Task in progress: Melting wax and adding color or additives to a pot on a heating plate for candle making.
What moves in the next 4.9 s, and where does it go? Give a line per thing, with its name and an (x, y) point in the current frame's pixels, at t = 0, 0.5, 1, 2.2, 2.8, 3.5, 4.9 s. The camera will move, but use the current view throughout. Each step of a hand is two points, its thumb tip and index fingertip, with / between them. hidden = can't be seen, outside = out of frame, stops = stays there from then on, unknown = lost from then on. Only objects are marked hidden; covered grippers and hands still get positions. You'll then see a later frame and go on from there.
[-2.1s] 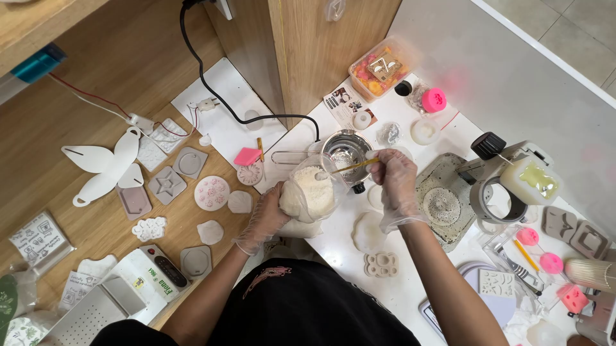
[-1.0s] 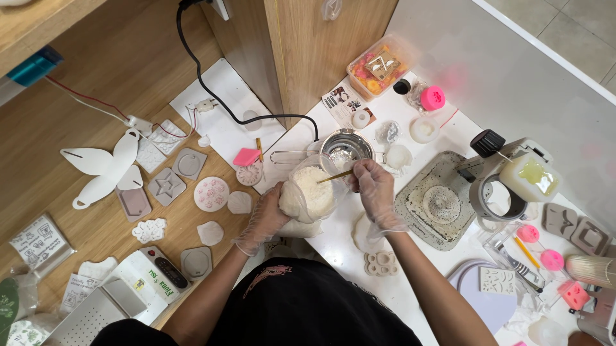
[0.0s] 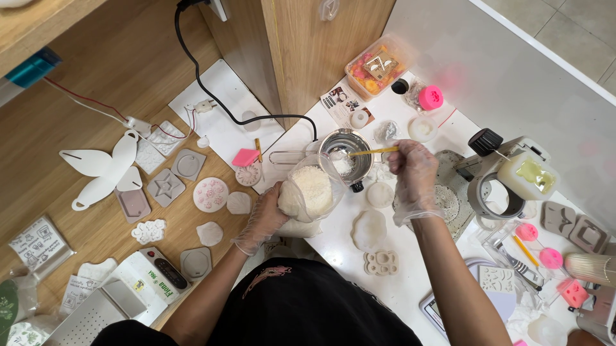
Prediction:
long gold-handled spoon: (364, 153) (373, 151) (337, 178) (374, 151) (335, 177) (343, 174) (337, 172)
right hand: (403, 144)/(396, 143) (406, 150)/(399, 146) (360, 165)/(354, 166) (395, 152)/(388, 147) (355, 164)/(349, 167) (374, 160)/(368, 162) (360, 162)/(352, 165)

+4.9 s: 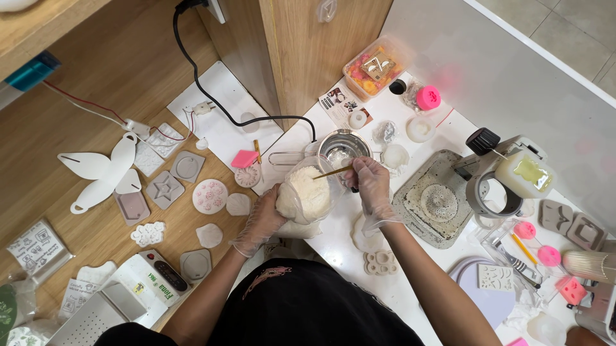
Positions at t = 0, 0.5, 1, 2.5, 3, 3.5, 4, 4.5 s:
long gold-handled spoon: (334, 172) (338, 173) (369, 151) (339, 172) (358, 161) (369, 152) (331, 179) (335, 179)
right hand: (357, 162)/(349, 165) (383, 152)/(375, 154) (399, 143)/(392, 142) (369, 158)/(363, 160) (391, 149)/(383, 149) (392, 151)/(383, 149) (349, 166)/(342, 171) (353, 167)/(344, 172)

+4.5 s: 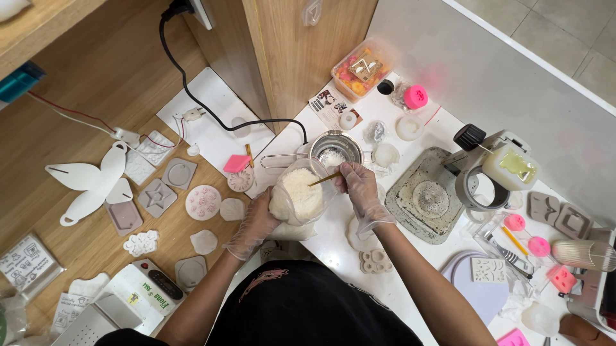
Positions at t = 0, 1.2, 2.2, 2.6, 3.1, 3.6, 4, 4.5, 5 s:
long gold-handled spoon: (326, 179) (361, 154) (327, 179) (329, 175) (365, 150) (341, 172) (330, 181) (333, 177) (353, 159)
right hand: (343, 166)/(335, 171) (379, 150)/(373, 149) (349, 164)/(341, 170) (359, 156)/(352, 162) (390, 140)/(380, 143) (368, 157)/(356, 162) (353, 164)/(346, 172) (362, 157)/(355, 163) (387, 140)/(377, 147)

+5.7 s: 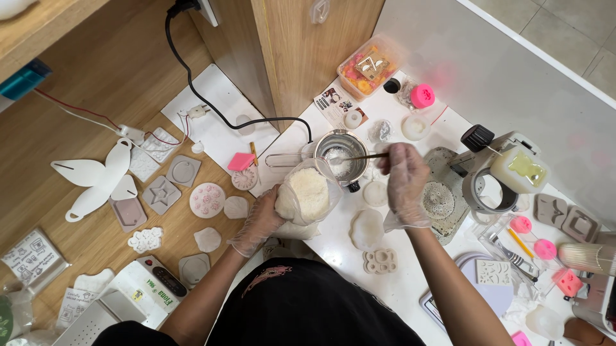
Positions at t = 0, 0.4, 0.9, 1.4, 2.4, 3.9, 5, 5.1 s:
long gold-handled spoon: (362, 158) (332, 176) (333, 175) (374, 147) (330, 176) (367, 156) (344, 171) (351, 165)
right hand: (396, 144)/(381, 151) (353, 159)/(344, 167) (365, 153)/(357, 161) (404, 134)/(393, 138) (351, 163)/(344, 167) (398, 142)/(385, 145) (376, 150)/(366, 155) (385, 146)/(375, 150)

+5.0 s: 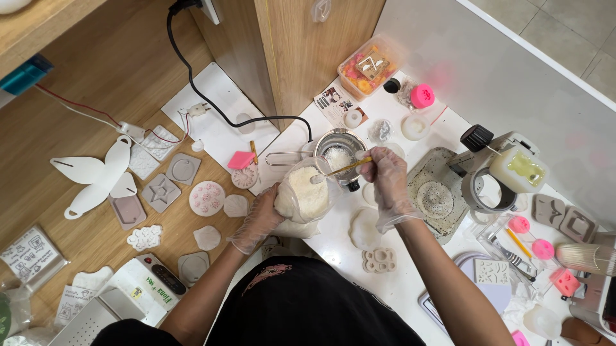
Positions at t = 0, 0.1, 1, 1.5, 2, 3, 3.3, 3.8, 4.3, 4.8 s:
long gold-handled spoon: (344, 169) (350, 164) (326, 169) (334, 172) (339, 167) (363, 152) (333, 168) (329, 170) (342, 162) (358, 157)
right hand: (375, 149)/(366, 154) (384, 144)/(375, 149) (347, 158)/(338, 163) (357, 158)/(349, 163) (371, 149)/(364, 154) (380, 151)/(372, 151) (356, 155)/(346, 158) (352, 155)/(345, 160) (376, 144)/(367, 148) (375, 152)/(368, 151)

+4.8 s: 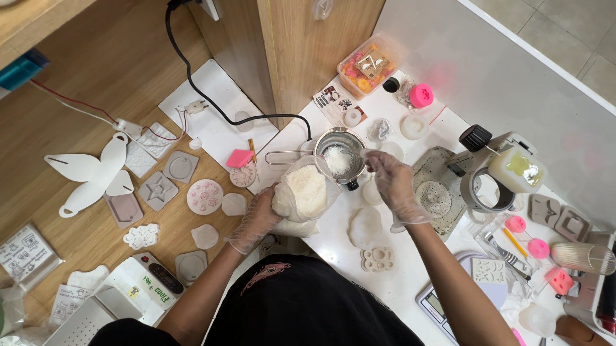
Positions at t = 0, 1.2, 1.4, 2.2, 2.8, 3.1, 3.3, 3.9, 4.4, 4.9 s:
long gold-handled spoon: (358, 158) (328, 172) (331, 171) (364, 153) (328, 174) (329, 174) (334, 170) (357, 160) (335, 170) (327, 172)
right hand: (375, 153)/(369, 151) (357, 154)/(349, 160) (361, 153)/(352, 158) (387, 152)/(378, 150) (349, 157)/(341, 164) (358, 155)/(350, 163) (366, 150)/(358, 157) (375, 156)/(368, 153) (358, 155)/(352, 155) (349, 159)/(342, 163)

